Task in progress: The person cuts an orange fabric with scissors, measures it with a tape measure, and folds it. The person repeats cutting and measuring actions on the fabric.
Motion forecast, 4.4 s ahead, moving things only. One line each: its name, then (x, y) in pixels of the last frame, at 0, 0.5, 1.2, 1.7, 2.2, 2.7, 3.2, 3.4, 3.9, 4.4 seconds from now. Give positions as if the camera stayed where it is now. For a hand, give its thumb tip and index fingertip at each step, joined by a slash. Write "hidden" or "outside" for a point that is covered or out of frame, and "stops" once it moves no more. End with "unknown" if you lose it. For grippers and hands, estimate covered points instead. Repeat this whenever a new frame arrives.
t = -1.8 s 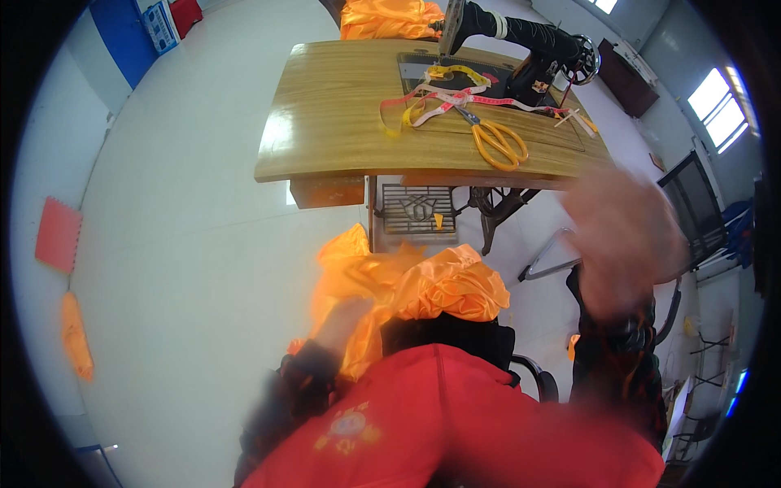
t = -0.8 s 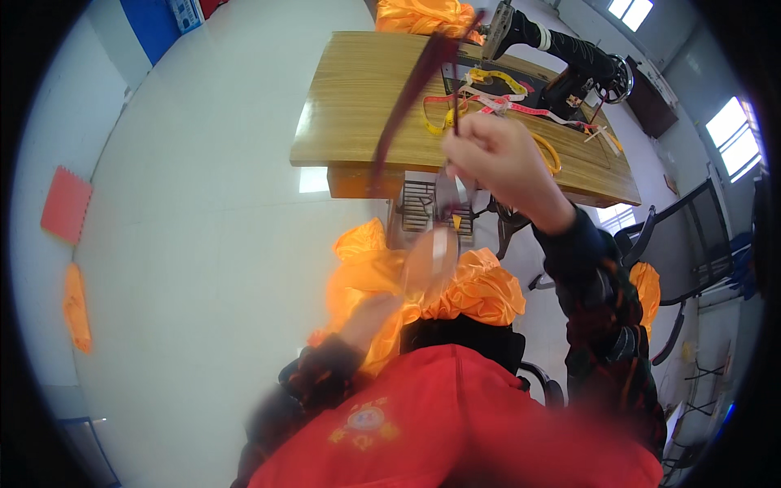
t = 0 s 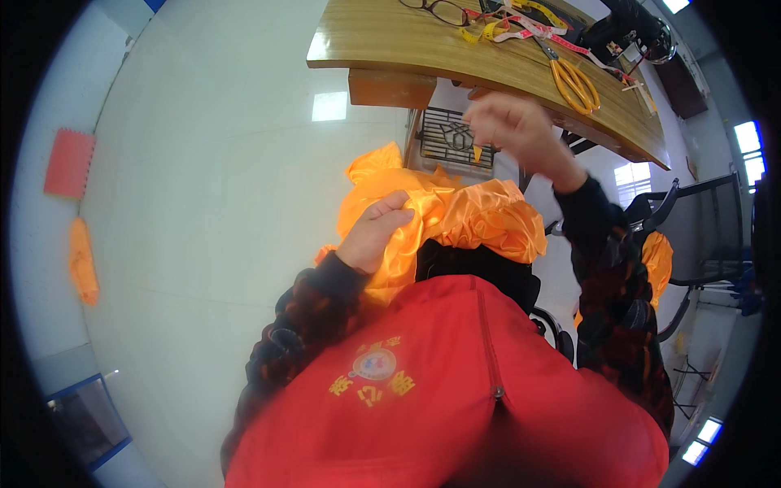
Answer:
orange satin trousers: (433, 217) (394, 202) (397, 178) (424, 189) (429, 203) (431, 166) (466, 196) (456, 178) (433, 150) (448, 69)
left hand: (407, 213)/(416, 199) (323, 142)/(358, 125) (237, 127)/(254, 117) (285, 177)/(302, 172) (291, 186)/(313, 175) (305, 158)/(317, 156) (338, 173)/(340, 171) (351, 174)/(359, 179) (311, 202)/(326, 211) (488, 124)/(476, 113)
right hand: (479, 125)/(472, 123) (447, 209)/(438, 191) (522, 201)/(504, 194) (538, 194)/(520, 188) (536, 214)/(524, 214) (521, 168)/(508, 165) (488, 170)/(467, 167) (489, 177)/(482, 188) (518, 178)/(506, 180) (505, 100)/(483, 117)

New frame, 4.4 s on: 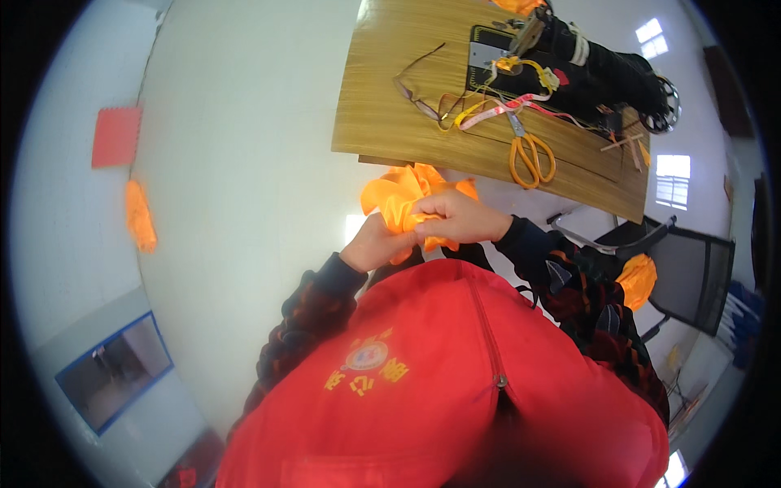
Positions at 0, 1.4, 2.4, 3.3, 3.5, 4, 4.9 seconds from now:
orange satin trousers: (405, 198) (348, 232) (362, 227) (373, 242) (378, 245) (376, 249) (351, 199)
left hand: (418, 233)/(421, 217) (273, 192)/(286, 163) (284, 203)/(314, 180) (305, 203)/(332, 193) (314, 215)/(344, 206) (309, 209)/(333, 194) (358, 251)/(382, 230)
right hand: (421, 232)/(415, 231) (440, 201)/(408, 199) (474, 188)/(447, 170) (482, 211)/(448, 179) unknown

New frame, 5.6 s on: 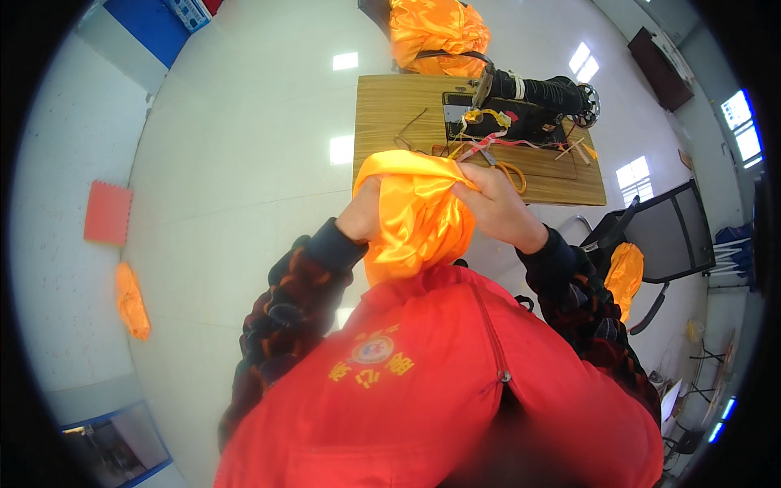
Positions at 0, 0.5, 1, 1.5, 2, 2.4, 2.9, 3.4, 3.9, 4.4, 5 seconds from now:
orange satin trousers: (415, 207) (427, 194) (428, 174) (428, 168) (422, 177) (421, 175) (429, 177) (477, 190) (495, 191) (484, 184) (422, 225)
left hand: (415, 197)/(424, 176) (237, 168)/(252, 160) (256, 161)/(272, 155) (255, 161)/(269, 154) (258, 159)/(269, 150) (251, 159)/(266, 151) (265, 174)/(277, 166) (361, 206)/(359, 182) (440, 207)/(447, 194) (414, 240)/(428, 235) (432, 214)/(440, 213)
right hand: (453, 188)/(439, 173) (602, 130)/(586, 122) (605, 128)/(587, 121) (595, 127)/(577, 118) (593, 126)/(575, 118) (591, 126)/(574, 118) (594, 123)/(573, 114) (564, 125)/(541, 118) (558, 132)/(534, 123) (554, 110)/(533, 106) (438, 225)/(425, 196)

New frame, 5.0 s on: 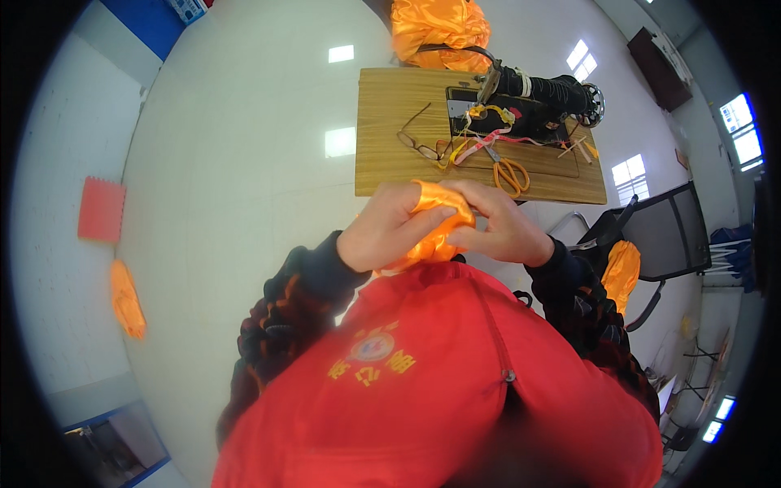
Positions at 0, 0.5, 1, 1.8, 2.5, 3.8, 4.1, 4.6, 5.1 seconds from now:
orange satin trousers: (437, 226) (488, 198) (497, 214) (508, 220) (506, 195) (366, 142) (483, 168) (637, 268) (594, 216)
left hand: (447, 215)/(455, 214) (463, 226)/(472, 197) (459, 277)/(462, 265) (445, 210)/(445, 193) (428, 229)/(435, 215) outside (82, 184)/(65, 104) (714, 292)/(743, 246) (607, 79)/(632, 41)
right hand: (453, 227)/(440, 196) (535, 160)/(519, 141) (606, 162)/(595, 137) (597, 199)/(589, 169) (590, 148)/(578, 125) unknown

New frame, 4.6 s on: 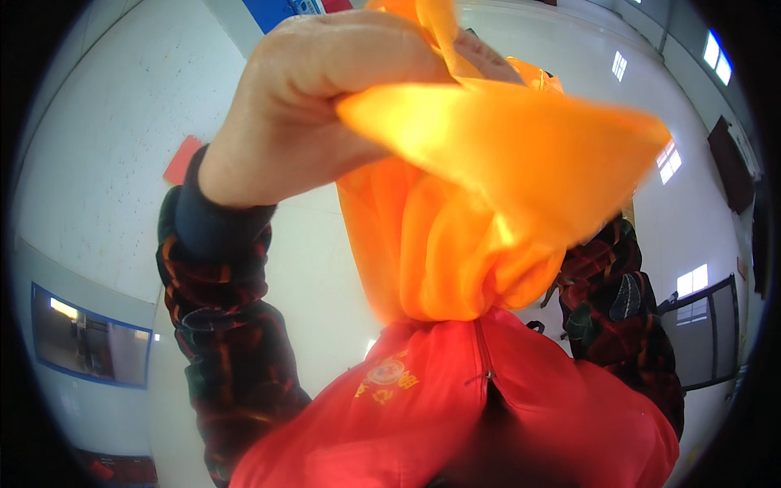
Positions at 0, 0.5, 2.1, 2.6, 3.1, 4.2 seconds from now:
orange satin trousers: (458, 201) (449, 180) (451, 171) (496, 168) (448, 154) (477, 154)
left hand: (416, 149)/(418, 110) (430, 91)/(434, 64) (373, 220)/(380, 206) (382, 268)/(385, 268) (349, 271)/(358, 272) (366, 242)/(363, 241)

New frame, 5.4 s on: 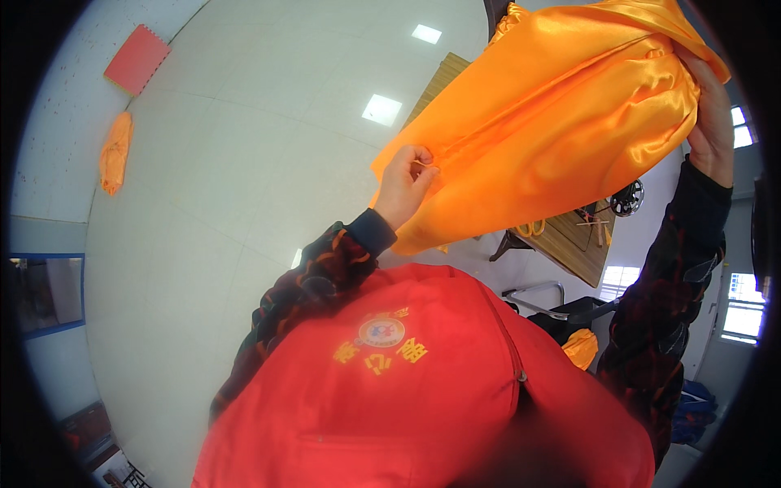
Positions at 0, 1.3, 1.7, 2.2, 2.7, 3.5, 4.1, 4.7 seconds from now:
orange satin trousers: (549, 128) (546, 128) (555, 119) (563, 90) (550, 89) (483, 121) (486, 119) (487, 114)
orange-handled scissors: (531, 228) (531, 228) (531, 228) (531, 228) (531, 228) (531, 228) (520, 218) (549, 247)
left hand: (434, 169)/(428, 163) (413, 164)/(410, 169) (426, 147)/(426, 150) (480, 114)/(464, 110) (478, 115)/(465, 115) (449, 132)/(446, 138) (438, 121)/(438, 128) (433, 117)/(434, 124)

